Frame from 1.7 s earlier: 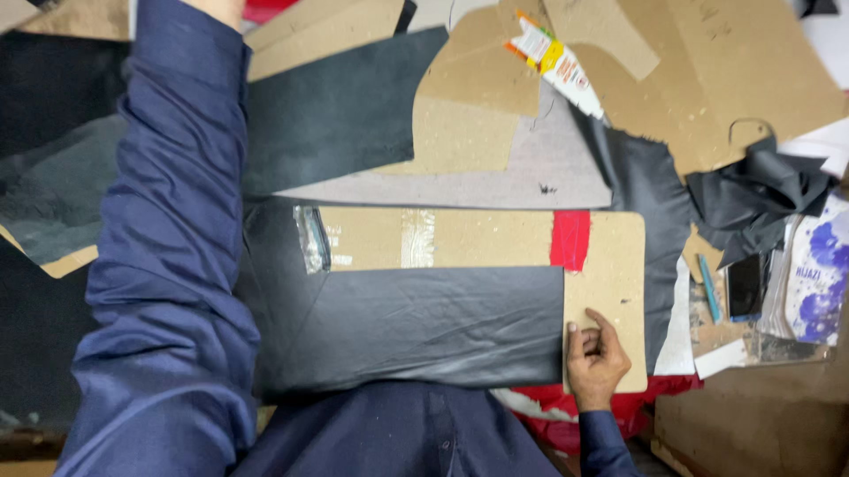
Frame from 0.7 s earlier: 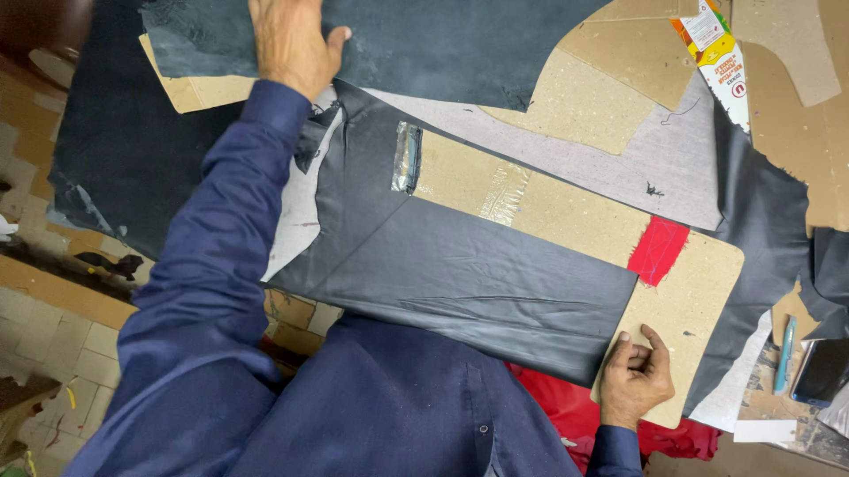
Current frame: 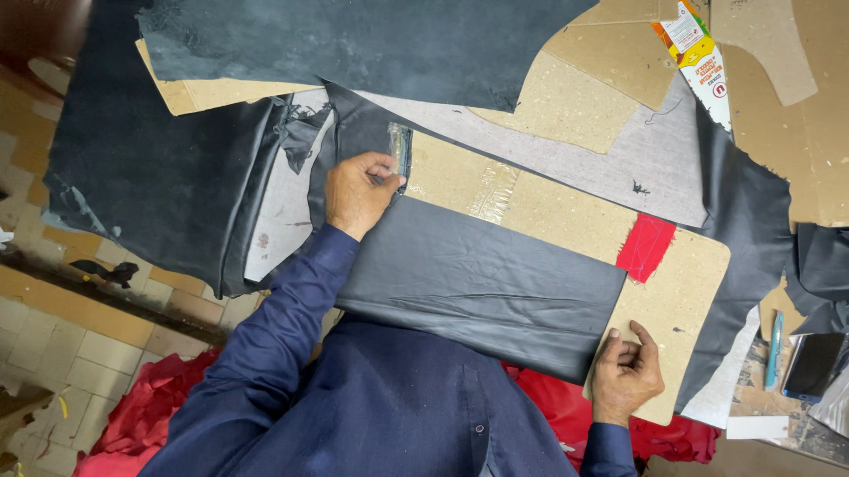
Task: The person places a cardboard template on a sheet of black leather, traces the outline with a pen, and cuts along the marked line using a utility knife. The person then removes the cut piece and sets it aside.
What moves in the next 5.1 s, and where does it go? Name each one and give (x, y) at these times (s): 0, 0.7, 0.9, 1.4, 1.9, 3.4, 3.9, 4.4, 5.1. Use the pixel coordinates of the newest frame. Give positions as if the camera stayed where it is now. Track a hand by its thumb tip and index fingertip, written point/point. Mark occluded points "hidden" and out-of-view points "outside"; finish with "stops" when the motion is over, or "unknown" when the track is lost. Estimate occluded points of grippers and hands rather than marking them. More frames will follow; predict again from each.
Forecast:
large cardboard pattern with writing: (799, 126) (799, 126) (799, 126) (799, 126) (799, 126) (799, 126) (799, 126) outside outside
curved cardboard strip pattern: (772, 40) (772, 40) (772, 40) (772, 40) (772, 40) (772, 40) (772, 40) (772, 40) outside
left hand: (401, 179)/(392, 164) (408, 194)/(409, 167) (411, 194)/(418, 170) (429, 218)/(447, 187) (420, 207)/(427, 182) (471, 215)/(480, 160) stops
right hand: (615, 332)/(633, 324) (616, 333)/(633, 324) (616, 332)/(632, 324) (617, 333)/(633, 324) (618, 334)/(635, 326) (663, 343)/(695, 323) (774, 186)/(839, 167) (751, 89)/outside (824, 59)/outside

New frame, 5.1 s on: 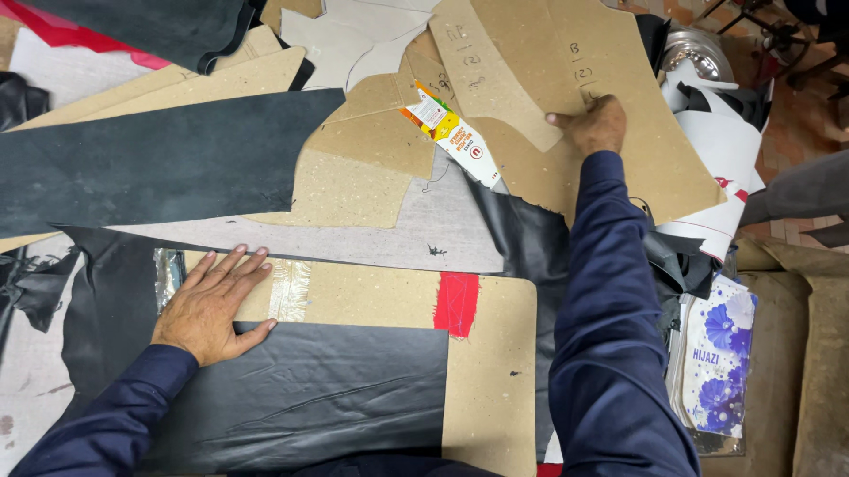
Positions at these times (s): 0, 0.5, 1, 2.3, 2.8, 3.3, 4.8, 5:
white strip template with colorful printed back: (455, 135) (443, 124) (443, 109) (506, 226) (500, 213) (534, 178) (528, 156) (528, 156)
large cardboard pattern with writing: (604, 99) (616, 113) stops
right hand: (545, 117)/(581, 113) (441, 160)/(463, 104) (463, 142)/(467, 123) (544, 307)/(548, 273) (537, 299)/(547, 265) (572, 255)/(589, 225) (453, 145)/(466, 109) (460, 124)/(470, 84)

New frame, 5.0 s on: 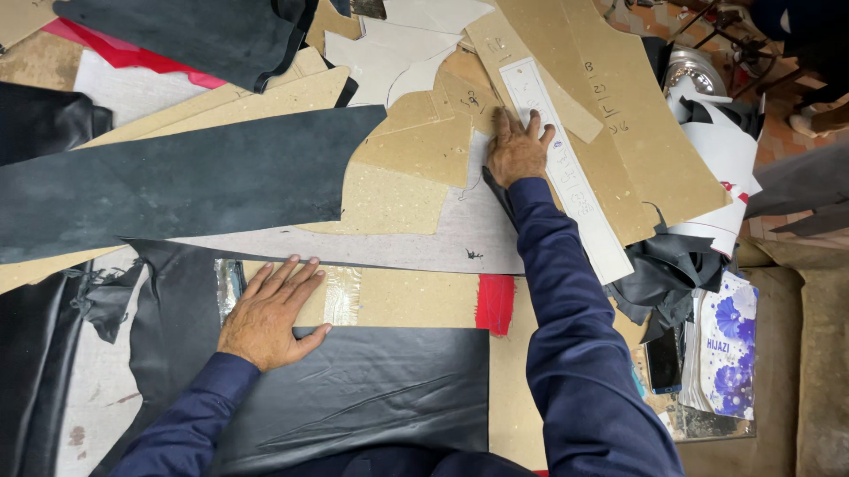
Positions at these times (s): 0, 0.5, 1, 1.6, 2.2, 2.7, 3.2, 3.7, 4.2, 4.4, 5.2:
white strip template with colorful printed back: (568, 172) (568, 172) (568, 172) (544, 81) (556, 148) (595, 196) stops
curved cardboard strip pattern: (524, 56) (535, 63) (586, 135) stops
rectangular cardboard strip with numbers: (472, 98) (472, 98) (492, 130) (517, 114) (523, 122) (531, 129) (538, 141) stops
right hand: (491, 137)/(500, 101) (489, 153)/(512, 77) (487, 148)/(509, 122) (536, 101)/(537, 103) (543, 141)/(540, 127) (543, 143)/(553, 130) outside outside outside outside (408, 235)/(399, 217)

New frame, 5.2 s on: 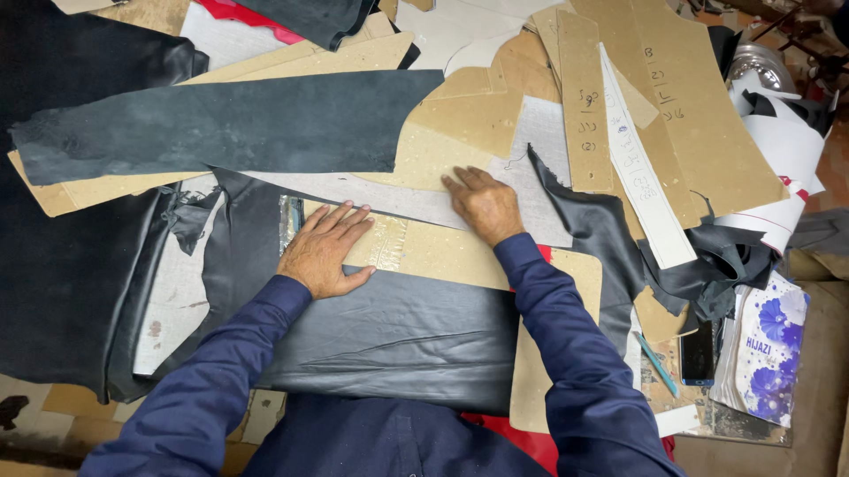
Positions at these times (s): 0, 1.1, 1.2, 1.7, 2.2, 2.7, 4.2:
L-shaped cardboard template with red tape: (486, 261) (486, 261) (486, 261) (486, 261) (493, 255) (486, 233) (483, 233)
black leather sheet: (391, 334) (379, 334) (378, 336) (383, 334) (380, 325) (377, 314) (384, 335)
left hand: (371, 269)/(368, 218) (232, 199)/(209, 189) (232, 197)/(215, 191) (240, 186)/(220, 188) (209, 167)/(197, 162) (213, 181)/(183, 158) (287, 257)/(292, 234)
right hand: (455, 195)/(448, 177) (610, 277)/(648, 254) (609, 265)/(646, 244) (608, 231)/(620, 225) (641, 220)/(646, 221) (596, 239)/(611, 224) (536, 395)/(574, 373)

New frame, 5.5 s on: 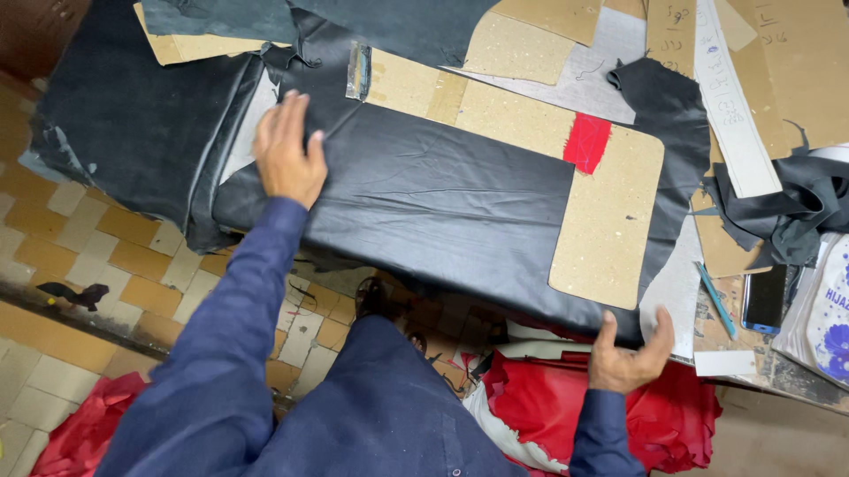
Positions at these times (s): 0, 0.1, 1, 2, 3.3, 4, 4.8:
black leather sheet: (438, 205) (438, 205) (426, 241) (431, 228) (461, 151) stops
gray-green leather sleeve piece: (358, 20) (358, 20) hidden hidden outside outside outside
teal utility knife: (716, 299) (716, 299) (716, 299) (716, 299) (701, 287) (702, 291) (723, 126)
long cardboard sleeve pattern: (199, 46) (199, 46) (199, 46) (199, 46) (199, 46) outside outside
left hand: (312, 139)/(293, 102) (263, 184)/(206, 162) (285, 356)/(300, 338) (272, 335)/(264, 324) (411, 4)/outside (437, 1)/outside (614, 192)/(618, 146)
right hand: (606, 317)/(651, 316) (619, 339)/(663, 358) (579, 366)/(581, 342) (581, 389)/(588, 389) (701, 298)/(706, 294) (705, 302)/(708, 297) (707, 120)/(742, 104)

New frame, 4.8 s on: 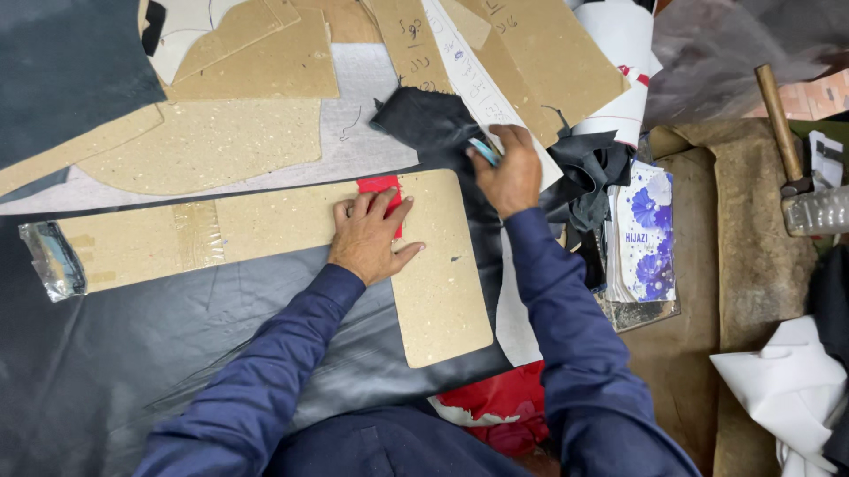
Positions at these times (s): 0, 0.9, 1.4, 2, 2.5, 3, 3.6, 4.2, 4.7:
white strip template with colorful printed back: (486, 90) (509, 92) (505, 61) (506, 76) stops
large cardboard pattern with writing: (550, 56) (530, 3) outside (525, 25) stops
curved cardboard strip pattern: (471, 24) (475, 12) (486, 10) (485, 1) (485, 1) hidden hidden hidden hidden
rectangular cardboard strip with numbers: (414, 42) outside (438, 15) stops
teal utility knife: (486, 152) (416, 49) (521, 30) (469, 150) (507, 118) (364, 177) (327, 183) (469, 169) (470, 187)
left hand: (423, 248)/(408, 200) (421, 245)/(406, 197) (422, 245)/(406, 198) (426, 259)/(406, 198) (426, 261)/(407, 199) (425, 259)/(399, 216) (424, 271)/(396, 224) (426, 271)/(397, 207) (423, 265)/(444, 192)
right hand: (471, 151)/(492, 126) (423, 79)/(436, 13) (505, 42)/(530, 25) (477, 155)/(468, 134) (509, 135)/(505, 110) (373, 184)/(359, 171) (356, 189)/(339, 180) (479, 169)/(477, 170) (469, 200)/(471, 179)

